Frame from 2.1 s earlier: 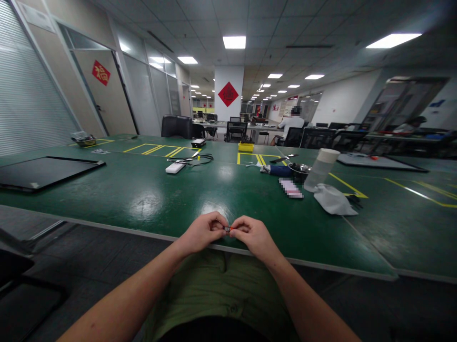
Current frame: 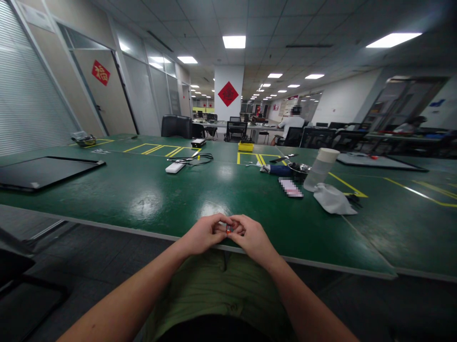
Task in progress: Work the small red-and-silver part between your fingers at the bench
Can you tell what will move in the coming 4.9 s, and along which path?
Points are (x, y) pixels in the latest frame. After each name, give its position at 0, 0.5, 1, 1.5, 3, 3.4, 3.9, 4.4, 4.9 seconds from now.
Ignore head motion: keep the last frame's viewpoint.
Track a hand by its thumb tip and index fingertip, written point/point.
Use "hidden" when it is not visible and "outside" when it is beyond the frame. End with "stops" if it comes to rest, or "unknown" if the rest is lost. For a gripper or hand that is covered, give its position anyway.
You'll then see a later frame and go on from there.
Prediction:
small red-and-silver part: (227, 227) (226, 225) (223, 220) (218, 221) hidden (131, 199) (131, 199) stops
left hand: (229, 236)/(234, 226) (224, 230)/(229, 223) (221, 222)/(226, 218) (218, 217)/(223, 214) (131, 195)/(132, 193) (131, 197)/(133, 196) (131, 196)/(130, 195) (124, 195)/(122, 195) (117, 190)/(119, 197)
right hand: (230, 234)/(228, 222) (231, 233)/(226, 221) (231, 232)/(227, 229) (231, 231)/(227, 229) (230, 233)/(227, 232) stops

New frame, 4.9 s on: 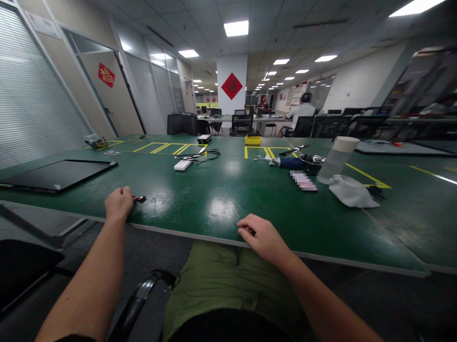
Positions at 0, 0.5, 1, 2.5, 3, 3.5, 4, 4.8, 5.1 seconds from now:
small red-and-silver part: (140, 199) (172, 199) (209, 200) (239, 216) (237, 219) (241, 215) (243, 220) stops
right hand: (241, 230)/(238, 230) (241, 230)/(238, 231) (241, 231)/(238, 230) (244, 225)/(242, 218) (248, 223)/(243, 221) (250, 220)/(247, 216) (250, 220)/(246, 218) stops

